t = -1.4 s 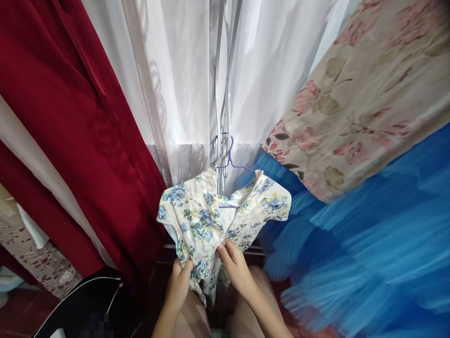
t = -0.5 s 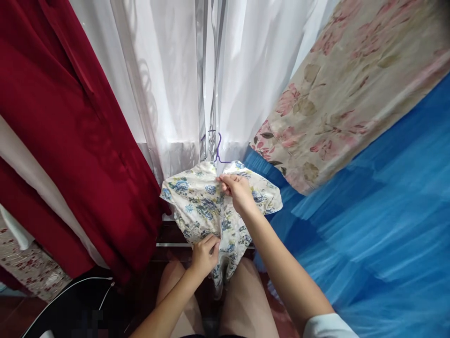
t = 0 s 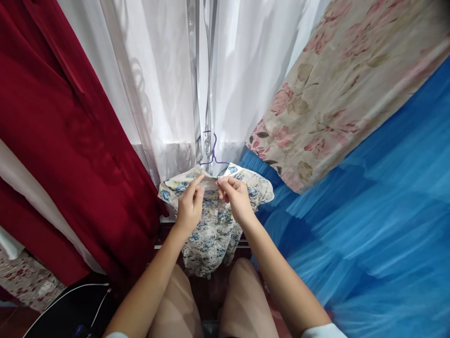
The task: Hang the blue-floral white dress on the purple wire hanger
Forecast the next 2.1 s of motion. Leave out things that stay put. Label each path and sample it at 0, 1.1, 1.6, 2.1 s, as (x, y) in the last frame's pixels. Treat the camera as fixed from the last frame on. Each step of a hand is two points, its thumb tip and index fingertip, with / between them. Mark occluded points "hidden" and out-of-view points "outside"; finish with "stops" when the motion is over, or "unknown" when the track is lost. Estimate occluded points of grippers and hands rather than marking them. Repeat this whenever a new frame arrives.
blue-floral white dress: (213, 216) (243, 220) (248, 253) (224, 263)
left hand: (204, 194)/(207, 184) (229, 215)/(234, 221) (251, 242)/(258, 229) (189, 244)/(185, 249)
right hand: (219, 179)/(218, 187) (232, 216)/(230, 225) (239, 248)/(242, 250) (249, 231)/(241, 229)

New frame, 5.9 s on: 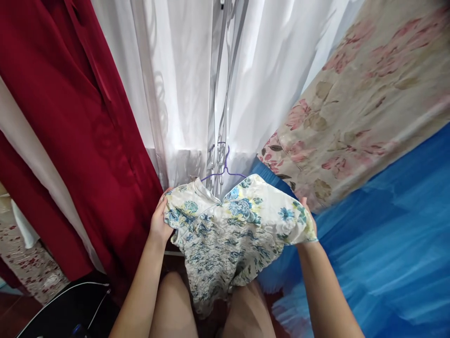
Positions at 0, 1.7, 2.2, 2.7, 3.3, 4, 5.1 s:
blue-floral white dress: (224, 235) (204, 255) (199, 233) (197, 238) (205, 231) (212, 232) (215, 252)

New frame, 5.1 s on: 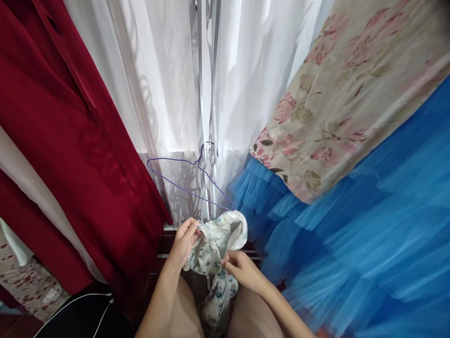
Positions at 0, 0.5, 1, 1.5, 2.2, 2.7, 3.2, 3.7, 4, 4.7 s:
blue-floral white dress: (214, 252) (233, 301) (248, 275) (209, 248) (213, 222) (220, 231) (206, 224) (214, 235) (215, 233) (196, 231)
purple wire hanger: (193, 180) (193, 180) (193, 180) (193, 180) (201, 179) stops
left hand: (199, 226)/(198, 233) (240, 261)/(244, 247) (208, 258)/(196, 261) (180, 241)/(179, 241) (170, 184)/(174, 172) (183, 187)/(178, 173) (170, 168)/(168, 163) (189, 180)/(183, 185) (180, 183)/(178, 188) (170, 180)/(168, 183)
right hand: (222, 257)/(227, 267) (234, 279)/(227, 275) (268, 241)/(267, 243) (229, 193)/(220, 182) (234, 193)/(223, 185) (234, 191)/(226, 186) (233, 193)/(226, 188) (236, 193)/(227, 187) (251, 184)/(251, 185) (222, 182)/(226, 178)

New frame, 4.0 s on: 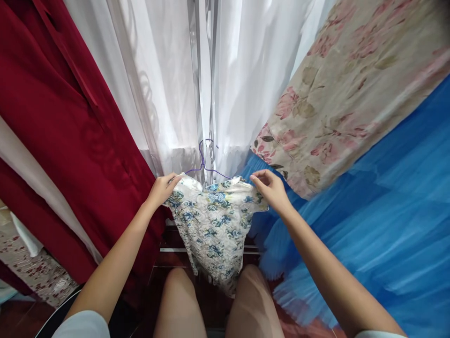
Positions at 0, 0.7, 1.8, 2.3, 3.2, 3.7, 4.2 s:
blue-floral white dress: (214, 227) (192, 227) hidden hidden (209, 235) (218, 236) (219, 237)
purple wire hanger: (205, 176) (205, 176) hidden (214, 183) stops
left hand: (180, 179)/(178, 184) (170, 176)/(168, 179) unknown
right hand: (249, 180)/(250, 181) (221, 177)/(225, 174) unknown

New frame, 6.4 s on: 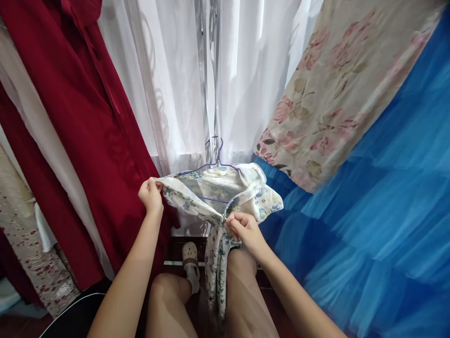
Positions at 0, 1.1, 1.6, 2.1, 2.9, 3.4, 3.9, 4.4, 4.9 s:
blue-floral white dress: (221, 214) (226, 225) (223, 229) (233, 239) (253, 251) (236, 272) (241, 296) (221, 248) (215, 223)
left hand: (150, 182)/(155, 186) (163, 184)/(165, 186) unknown
right hand: (228, 224)/(227, 231) (243, 256)/(242, 270) (236, 260)/(236, 274) (239, 262)/(242, 277) (248, 266)/(246, 259) unknown

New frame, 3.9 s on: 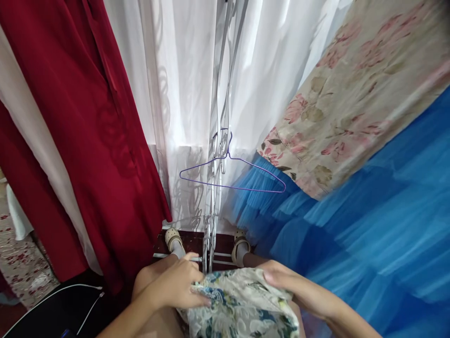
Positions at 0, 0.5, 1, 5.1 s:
blue-floral white dress: (243, 305) (223, 251) (215, 222) hidden
left hand: (212, 312)/(197, 301) (184, 242)/(173, 242) (169, 197)/(172, 193) unknown
right hand: (262, 282)/(264, 291) (262, 202)/(256, 198) (249, 191)/(251, 191) (240, 321)/(230, 270)

